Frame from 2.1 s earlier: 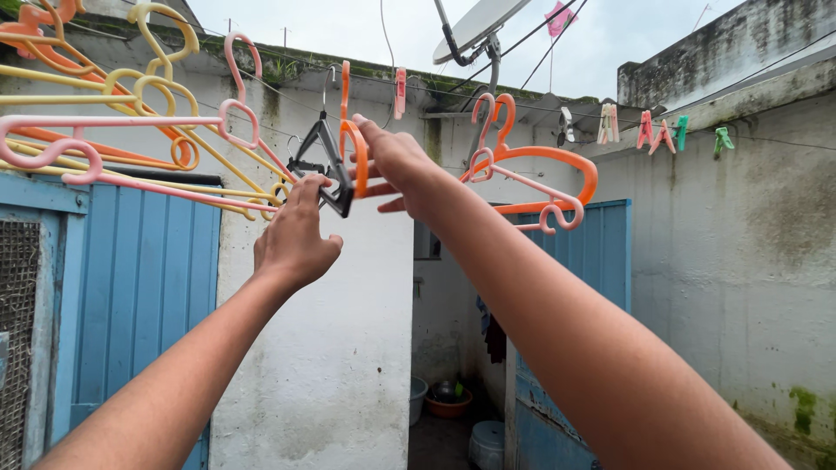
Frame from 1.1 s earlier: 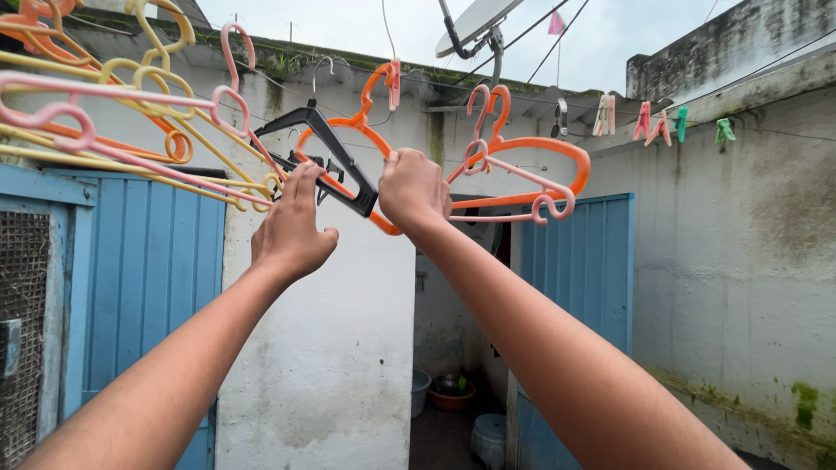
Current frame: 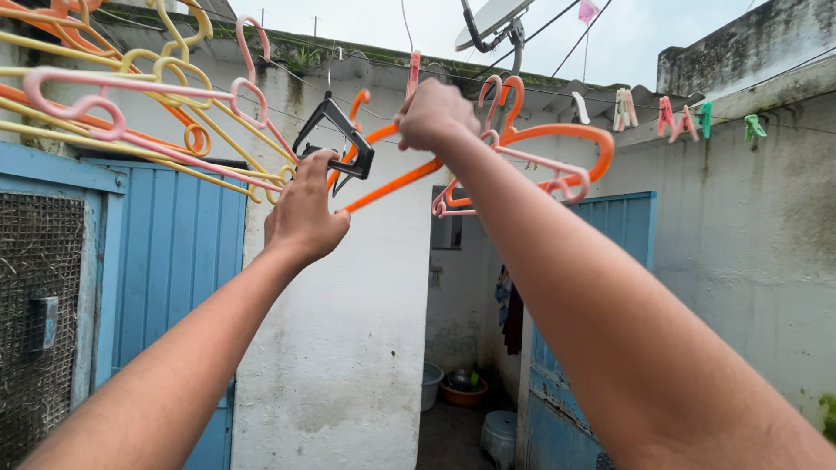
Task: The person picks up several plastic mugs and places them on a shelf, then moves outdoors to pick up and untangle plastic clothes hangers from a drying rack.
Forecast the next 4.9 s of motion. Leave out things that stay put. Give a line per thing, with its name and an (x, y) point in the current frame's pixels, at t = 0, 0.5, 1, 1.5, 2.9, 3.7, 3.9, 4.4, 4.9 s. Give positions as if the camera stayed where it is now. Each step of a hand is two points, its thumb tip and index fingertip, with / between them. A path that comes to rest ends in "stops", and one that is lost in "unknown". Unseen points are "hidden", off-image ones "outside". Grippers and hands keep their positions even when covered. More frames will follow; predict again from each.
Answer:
orange plastic hanger: (372, 163) (382, 256) (385, 299) (284, 343) hidden hidden hidden hidden hidden
black hanger with metal hook: (333, 137) (373, 171) (373, 171) (373, 171) hidden hidden hidden hidden hidden
left hand: (338, 216)/(331, 155) (342, 262)/(316, 207) (341, 320)/(317, 310) (223, 359)/(209, 356) unknown
right hand: (402, 115)/(401, 120) (417, 213)/(418, 218) (453, 279)/(445, 284) (377, 330)/(367, 337) unknown

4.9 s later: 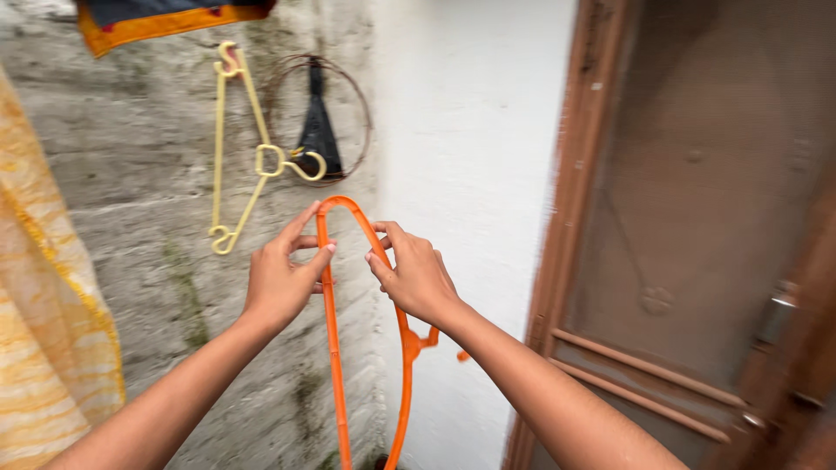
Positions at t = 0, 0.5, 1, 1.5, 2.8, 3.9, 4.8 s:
orange plastic hanger: (371, 346) (311, 277) (305, 209) (269, 185) (254, 147) (237, 147) (243, 143)
left hand: (330, 249)/(316, 199) (274, 190)/(255, 150) (264, 132)/(241, 95) (236, 98)/(221, 67) (228, 62)/(215, 35) (216, 86)/(208, 52) (212, 144)/(217, 100)
right hand: (369, 257)/(372, 230) (303, 194)/(305, 170) (291, 133)/(281, 93) (260, 103)/(255, 67) (252, 71)/(246, 35) (251, 83)/(257, 47) (249, 103)/(263, 64)

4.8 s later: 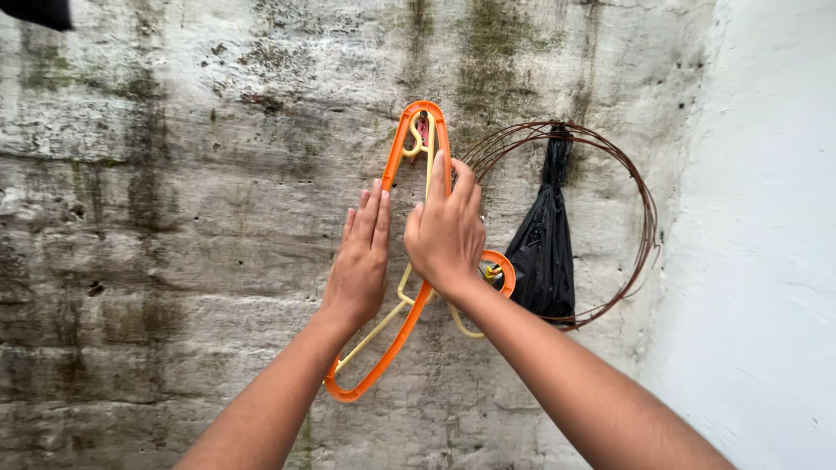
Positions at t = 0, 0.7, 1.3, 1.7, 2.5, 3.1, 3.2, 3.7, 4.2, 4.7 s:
left hand: (366, 249)/(383, 194) (320, 376)/(352, 303) (319, 438)/(354, 377) outside/(249, 458) unknown
right hand: (422, 200)/(452, 144) (387, 337)/(409, 298) (390, 369)/(412, 328) (266, 441)/(276, 367) unknown

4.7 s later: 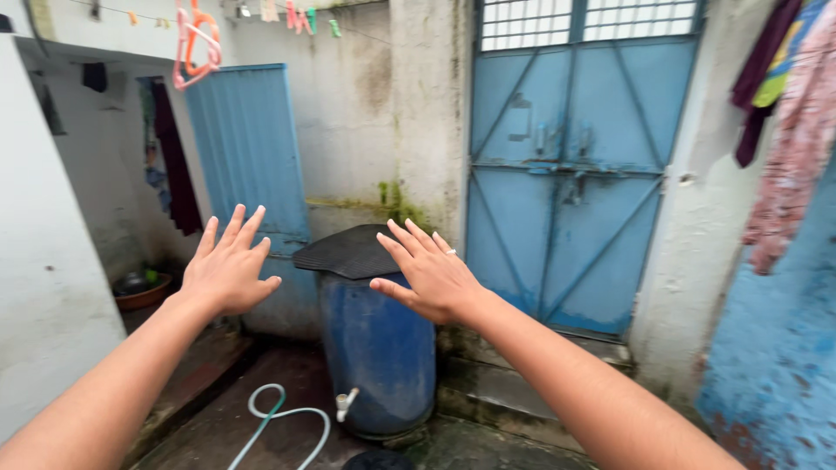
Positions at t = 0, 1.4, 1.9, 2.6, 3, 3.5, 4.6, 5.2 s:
left hand: (276, 282)/(262, 245) (41, 184)/(13, 151) outside outside outside (91, 37)/outside (79, 11)/outside outside
right hand: (373, 287)/(383, 234) (158, 167)/(131, 115) (96, 123)/(61, 64) outside (7, 52)/(8, 15) (62, 50)/(49, 20) outside outside

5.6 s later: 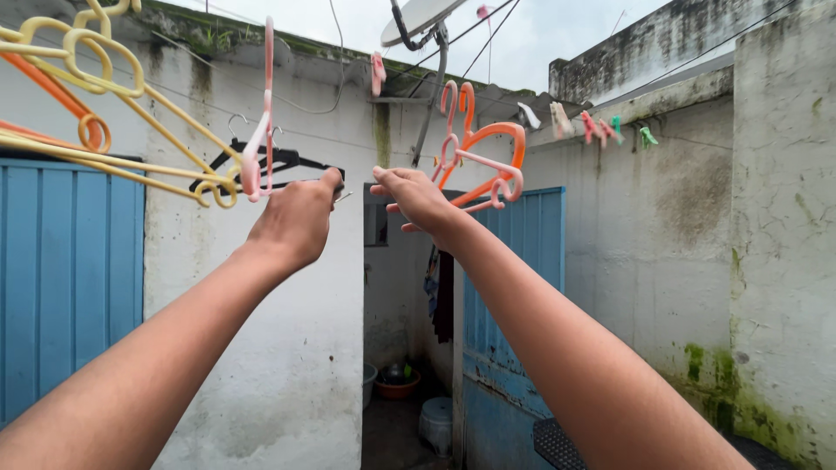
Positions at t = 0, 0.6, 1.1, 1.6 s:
black hanger with metal hook: (338, 180) (355, 321) (404, 385) (413, 417)
left hand: (318, 201)/(328, 190) (330, 404)/(361, 374) outside outside
right hand: (378, 168)/(380, 178) (365, 317)/(390, 299) (413, 414)/(413, 378) (437, 463)/(439, 416)

